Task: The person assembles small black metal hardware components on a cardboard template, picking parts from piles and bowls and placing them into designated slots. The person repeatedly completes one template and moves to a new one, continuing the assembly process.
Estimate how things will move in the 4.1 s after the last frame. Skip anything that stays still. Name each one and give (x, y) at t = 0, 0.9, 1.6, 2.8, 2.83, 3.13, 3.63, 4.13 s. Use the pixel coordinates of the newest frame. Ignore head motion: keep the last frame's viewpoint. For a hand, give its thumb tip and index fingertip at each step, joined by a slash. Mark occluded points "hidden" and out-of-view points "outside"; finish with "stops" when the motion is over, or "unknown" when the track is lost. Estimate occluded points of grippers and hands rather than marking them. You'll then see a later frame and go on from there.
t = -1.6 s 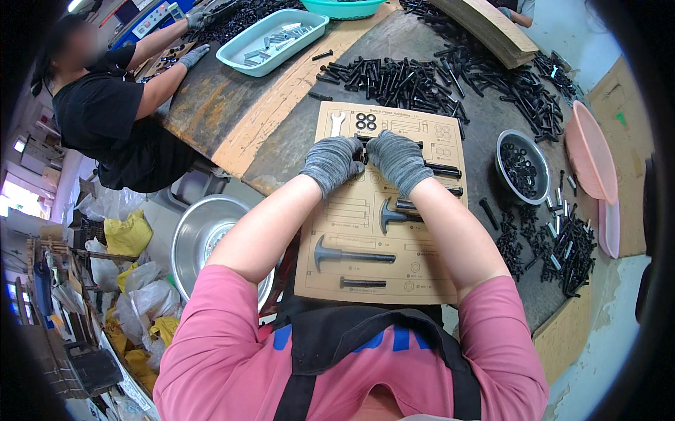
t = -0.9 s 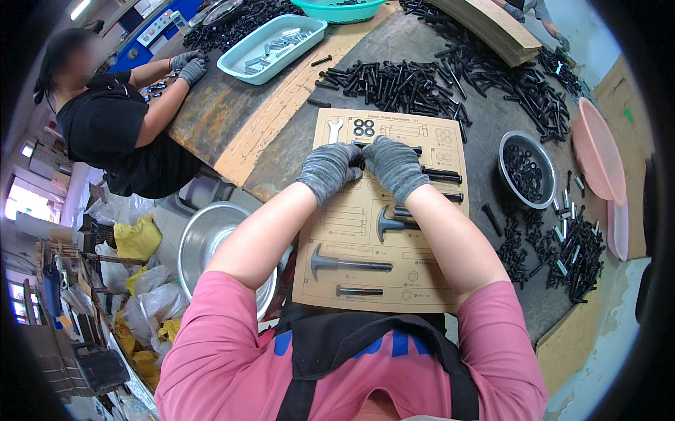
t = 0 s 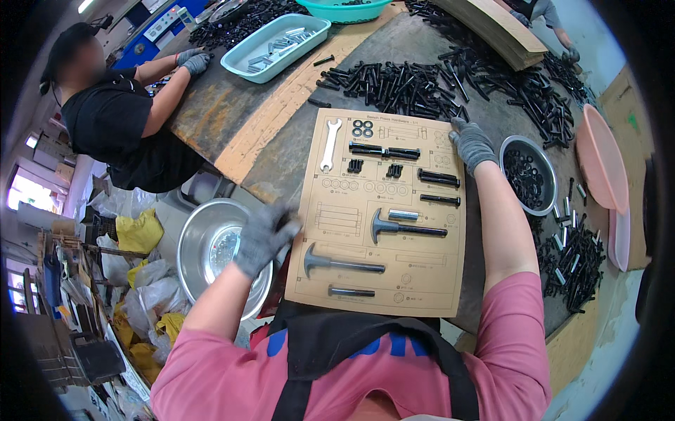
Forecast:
cardboard template filled with hardware: (382, 210) (364, 211) (240, 177) (226, 158) stops
stacked silver wrenches: hidden hidden hidden (248, 243) (248, 244) (247, 253) (247, 259) (323, 234)
left hand: (303, 228)/(296, 207) (267, 280)/(279, 274) (169, 193)/(172, 188) (255, 259)/(249, 250) (255, 259)/(249, 249) (250, 263)/(246, 256) (234, 265)/(239, 253) (305, 228)/(324, 217)
right hand: (453, 133)/(453, 123) (457, 129)/(456, 124) (342, 110)/(343, 116) (358, 161)/(345, 161) (362, 163)/(350, 163) (361, 182)/(349, 180) (286, 271)/(285, 254) (341, 260)/(322, 240)

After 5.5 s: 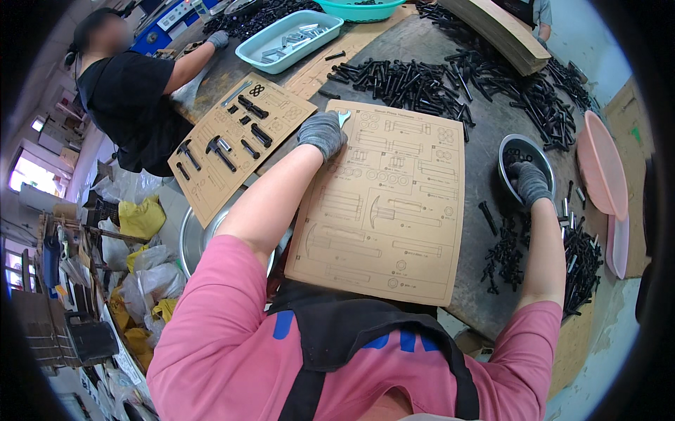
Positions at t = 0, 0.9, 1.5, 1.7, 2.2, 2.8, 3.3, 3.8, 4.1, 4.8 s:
bunch of black washers: hidden (521, 163) (378, 111) (372, 111) (377, 116) stops
left hand: (339, 135)/(332, 129) (343, 135)/(336, 131) (381, 123)/(382, 107) (376, 115)/(379, 105) (372, 112)/(366, 111) (364, 119)/(368, 112) (366, 124)/(369, 121) (367, 123)/(369, 120) (367, 120)/(369, 118) (325, 96)/(330, 95)
right hand: (514, 176)/(514, 174) (523, 160)/(525, 154) (391, 115)/(387, 114) (379, 112)/(378, 108) (384, 123)/(386, 118) (384, 117)/(386, 117) (380, 126)/(381, 123) (381, 117)/(381, 116) (492, 120)/(492, 118) (494, 127)/(495, 121)

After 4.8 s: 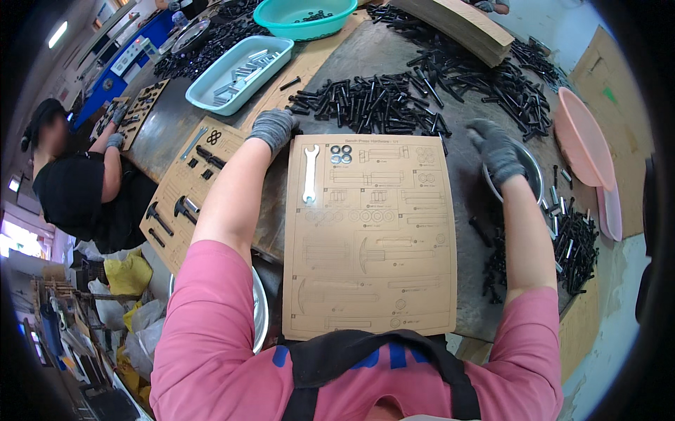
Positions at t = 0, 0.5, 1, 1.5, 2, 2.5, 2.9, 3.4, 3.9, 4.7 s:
pair of long black bolts: hidden (300, 106) (341, 128) (356, 177) stops
pair of long black bolts: hidden (430, 132) (419, 119) (392, 169) (388, 173) (382, 173) (380, 174) (386, 174) stops
silver metal sleeve: hidden hidden hidden hidden hidden hidden hidden hidden (566, 245) (395, 233)
left hand: (286, 131)/(292, 128) (290, 113)/(295, 108) (331, 138)/(337, 127) (349, 182)/(352, 165) (343, 180)/(347, 166) (342, 180)/(348, 166) (342, 179)/(347, 166) (339, 177)/(346, 157) (393, 221)/(391, 208) (383, 194)/(389, 187)
right hand: (471, 133)/(471, 125) (432, 129)/(444, 126) (419, 125)/(418, 116) (404, 169)/(407, 160) (393, 178)/(390, 161) (387, 180)/(387, 169) (386, 181)/(385, 167) (455, 220)/(456, 202) (550, 258)/(553, 250) (405, 238)/(405, 223)

